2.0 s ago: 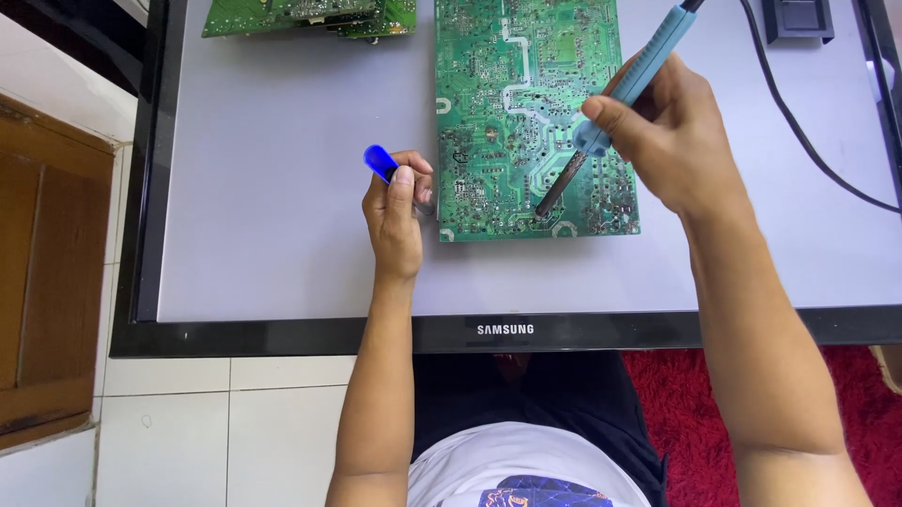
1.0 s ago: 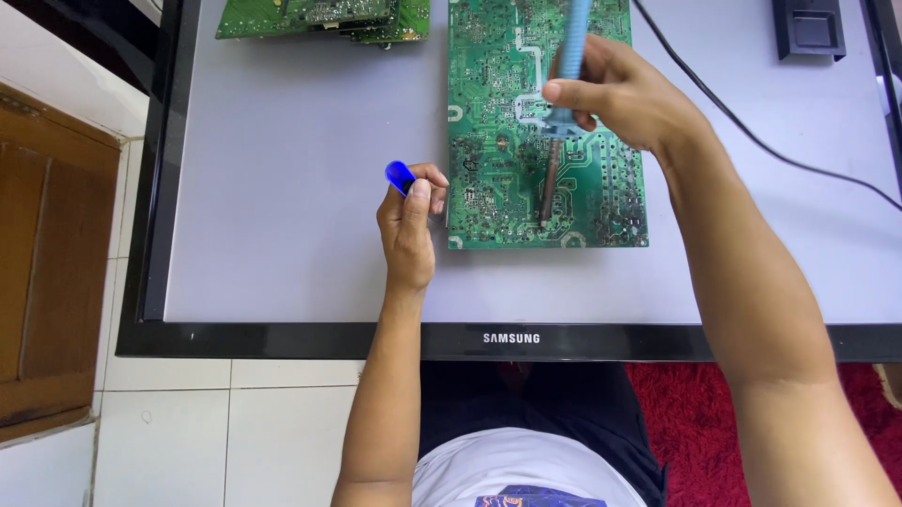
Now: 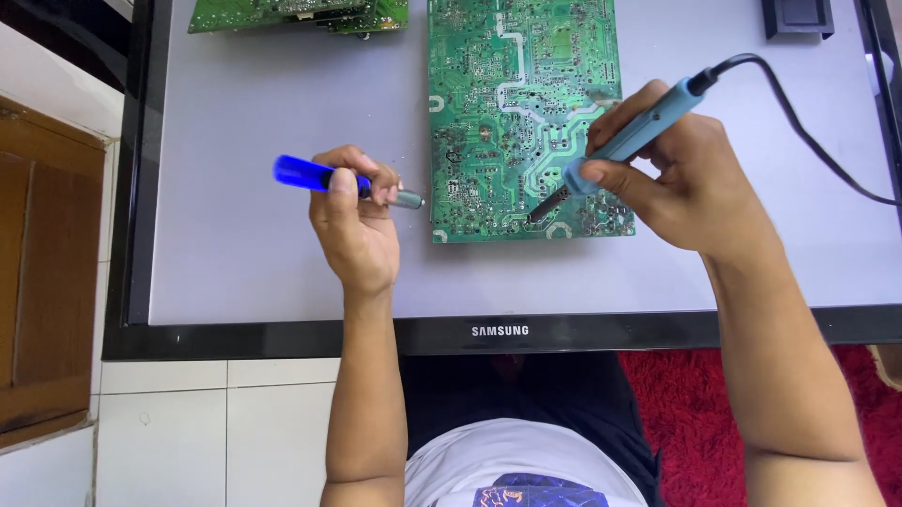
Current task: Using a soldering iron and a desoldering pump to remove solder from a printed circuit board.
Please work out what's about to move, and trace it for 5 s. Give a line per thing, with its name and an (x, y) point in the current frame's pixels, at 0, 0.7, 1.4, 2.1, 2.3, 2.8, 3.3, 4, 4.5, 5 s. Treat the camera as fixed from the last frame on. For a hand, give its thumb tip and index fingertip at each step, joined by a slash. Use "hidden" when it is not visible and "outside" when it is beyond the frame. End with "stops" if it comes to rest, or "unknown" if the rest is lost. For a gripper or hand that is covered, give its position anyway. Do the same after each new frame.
light blue soldering iron: (598, 162) (604, 170) (679, 195) (675, 195) (655, 180) (582, 143) (545, 135) (522, 137) (499, 161) (530, 142)
blue and silver desoldering pump: (354, 184) (446, 183) (492, 187) (359, 200) (358, 204) (395, 183) (389, 186) stops
left hand: (344, 174)/(368, 175) (446, 172)/(466, 173) (494, 175)/(517, 179) (275, 216)/(372, 216) (309, 191)/(370, 211) (400, 176)/(426, 180) (396, 180)/(419, 186) (393, 179)/(415, 186) stops
right hand: (584, 168)/(597, 154) (584, 172)/(598, 167) (686, 188)/(707, 178) (681, 181)/(703, 173) (661, 167)/(687, 154) (569, 133)/(588, 113) (527, 128)/(558, 109) (507, 143)/(520, 118) (496, 183)/(504, 168) (516, 162)/(530, 145)

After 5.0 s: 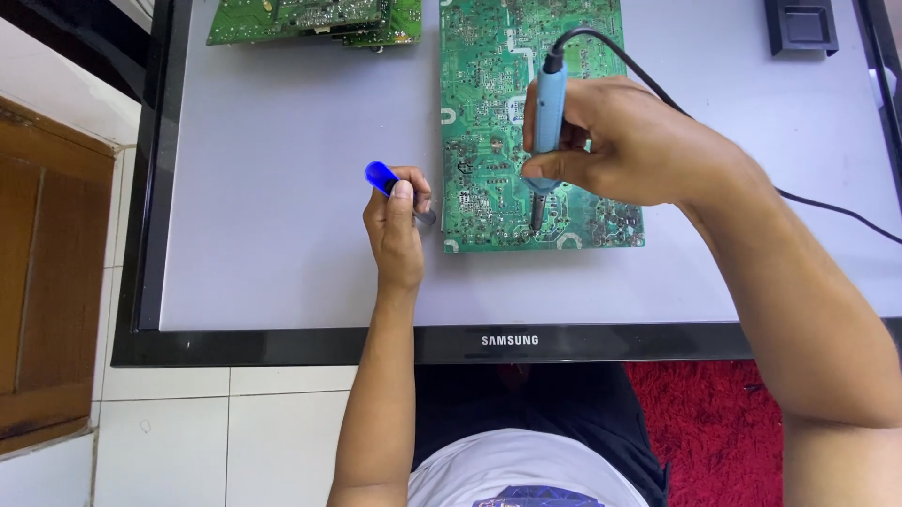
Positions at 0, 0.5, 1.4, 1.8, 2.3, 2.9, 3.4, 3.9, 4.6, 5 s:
light blue soldering iron: (544, 152) (620, 153) (675, 196) (674, 223) (678, 223) (674, 239) (677, 249) (673, 248) (654, 233) (627, 219)
right hand: (530, 171)/(545, 155) (604, 161)/(625, 143) (669, 189)/(694, 185) (669, 209)/(710, 216) (679, 207)/(707, 217) (675, 218)/(715, 237) (682, 225)/(721, 253) (680, 227)/(718, 245) (666, 203)/(685, 226) (625, 185)/(644, 212)

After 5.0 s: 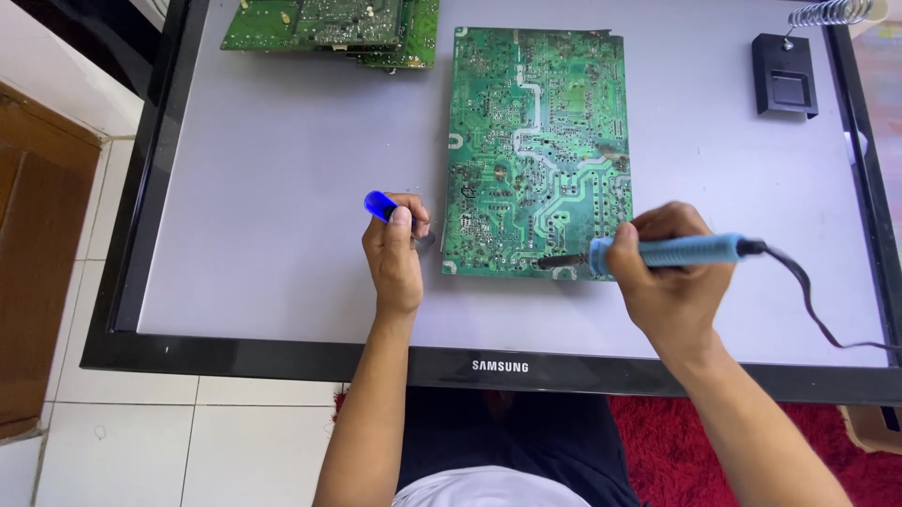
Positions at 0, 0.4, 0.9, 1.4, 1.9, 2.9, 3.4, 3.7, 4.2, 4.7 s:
light blue soldering iron: (623, 255) (646, 244) (656, 237) (661, 237) (663, 232) (652, 227) (607, 239) (614, 202) (597, 236) (594, 237)
blue and silver desoldering pump: (397, 220) (394, 222) (390, 221) (393, 223) (389, 224) (389, 224) (385, 222) (347, 217) (401, 221) (444, 223)
left hand: (401, 212)/(424, 221) (396, 211)/(419, 220) (390, 211)/(410, 220) (393, 211)/(415, 220) (391, 214)/(410, 223) (388, 213)/(406, 224) (383, 212)/(399, 221) (332, 208)/(356, 214) (390, 210)/(412, 222) (439, 212)/(457, 227)
right hand: (623, 223)/(639, 250) (655, 214)/(663, 236) (667, 208)/(675, 233) (667, 205)/(679, 229) (698, 200)/(716, 212) (669, 203)/(706, 199) (599, 241)/(612, 233) (608, 177)/(639, 184) (581, 233)/(603, 238) (574, 246)/(589, 249)

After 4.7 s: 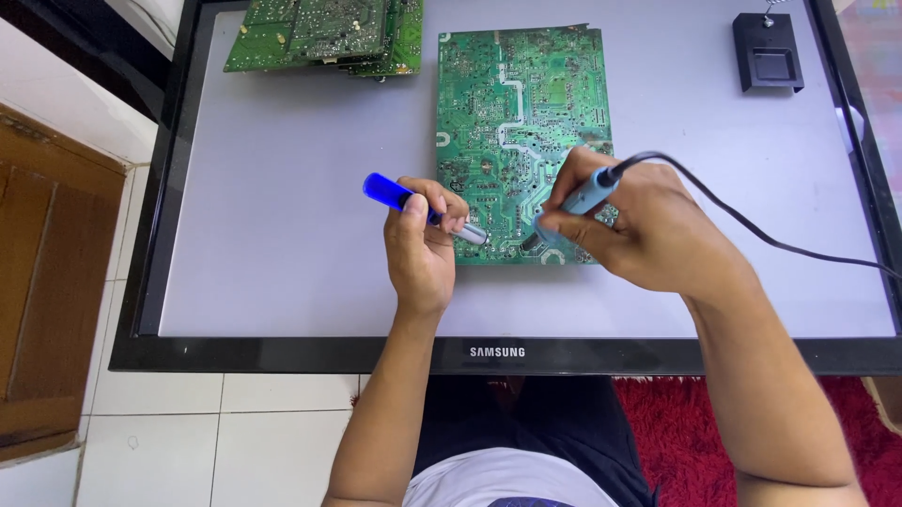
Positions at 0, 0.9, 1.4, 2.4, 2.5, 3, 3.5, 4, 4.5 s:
light blue soldering iron: (564, 213) (632, 206) (639, 219) (559, 203) (564, 213) (553, 217) (665, 227) (721, 221) (652, 213)
blue and silver desoldering pump: (426, 210) (469, 214) (472, 215) (446, 218) (447, 219) (447, 221) (477, 217) (522, 205) (364, 194)
left hand: (420, 199)/(439, 213) (468, 204)/(484, 215) (472, 203)/(487, 213) (445, 208)/(463, 218) (444, 208)/(462, 218) (443, 211)/(461, 221) (479, 206)/(498, 217) (547, 214)/(555, 208) (375, 172)/(362, 166)
right hand: (545, 222)/(561, 225) (633, 186)/(649, 187) (647, 203)/(660, 203) (544, 206)/(556, 207) (547, 218)/(558, 217) (538, 223)/(549, 219) (694, 202)/(705, 211) (770, 198)/(777, 209) (689, 198)/(693, 206)

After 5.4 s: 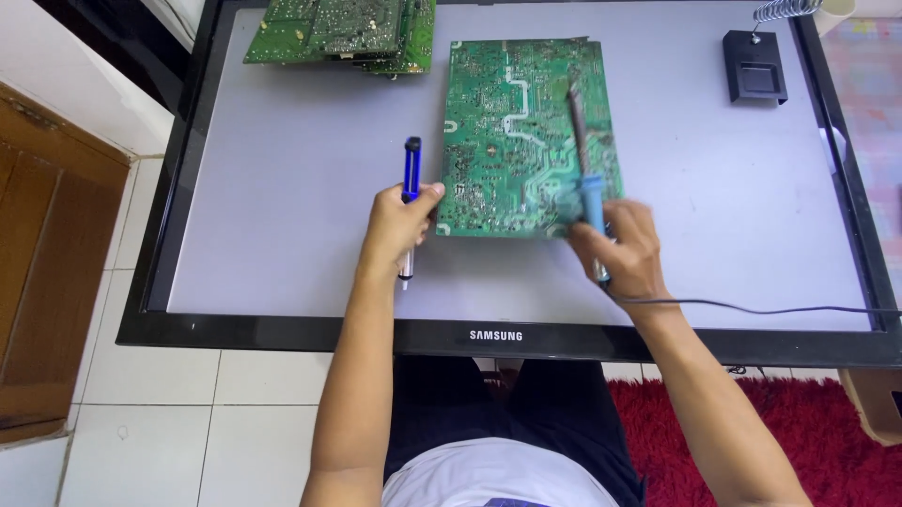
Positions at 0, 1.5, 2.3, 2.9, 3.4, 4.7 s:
light blue soldering iron: (591, 187) (599, 78) (608, 115) (607, 142) (609, 146) (598, 123)
blue and silver desoldering pump: (409, 211) (479, 190) (490, 213) (494, 232) (493, 238) (488, 254)
large green circuit board: (528, 137) (507, 92) (518, 105) (519, 117) stops
left hand: (441, 188)/(437, 197) (500, 150)/(487, 153) (510, 184)/(498, 194) (516, 202)/(506, 214) (515, 210)/(505, 214) (516, 225)/(519, 242)
right hand: (577, 227)/(578, 236) (555, 140)/(567, 141) (563, 177)/(574, 176) (564, 196)/(569, 198) (564, 203)/(571, 202) (561, 190)/(564, 189)

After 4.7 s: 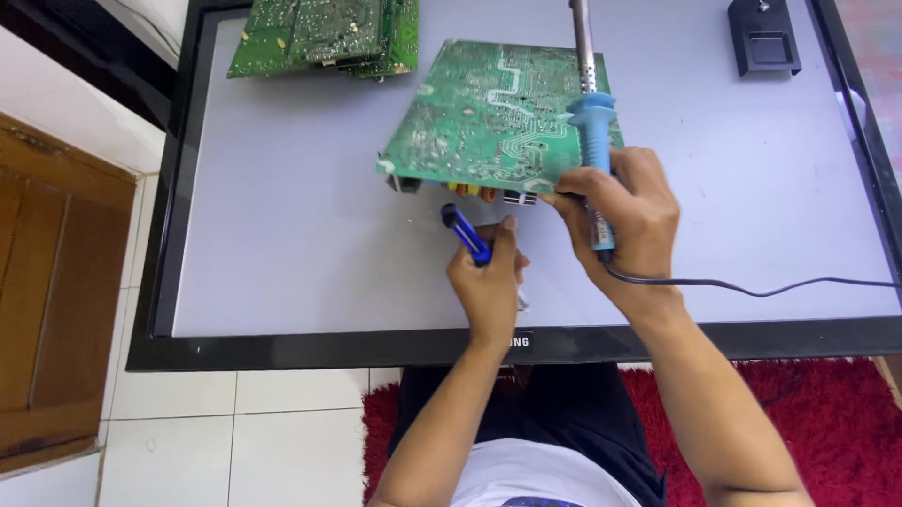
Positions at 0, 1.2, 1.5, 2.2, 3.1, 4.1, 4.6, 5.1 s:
light blue soldering iron: (592, 117) (626, 43) (649, 12) (635, 45) (649, 56) (614, 174) (593, 177) (575, 187)
blue and silver desoldering pump: (485, 258) (490, 197) (484, 191) (490, 206) (489, 204) (417, 231) (422, 205) (418, 207)
large green circuit board: (505, 120) (508, 96) (511, 100) (508, 107) (514, 108) (537, 151) (531, 119) (523, 123)
left hand: (513, 225)/(516, 243) (519, 151)/(508, 154) (512, 138)/(522, 166) (522, 156)/(499, 152) (514, 152)/(513, 161) (437, 188)/(434, 218) (451, 174)/(445, 190) (452, 183)/(448, 185)
right hand: (556, 190)/(559, 189) (572, 125)/(598, 119) (580, 105)/(609, 104) (571, 134)/(599, 129) (574, 142)/(604, 140) (584, 236)/(589, 248) (578, 225)/(581, 227) (568, 233)/(568, 236)

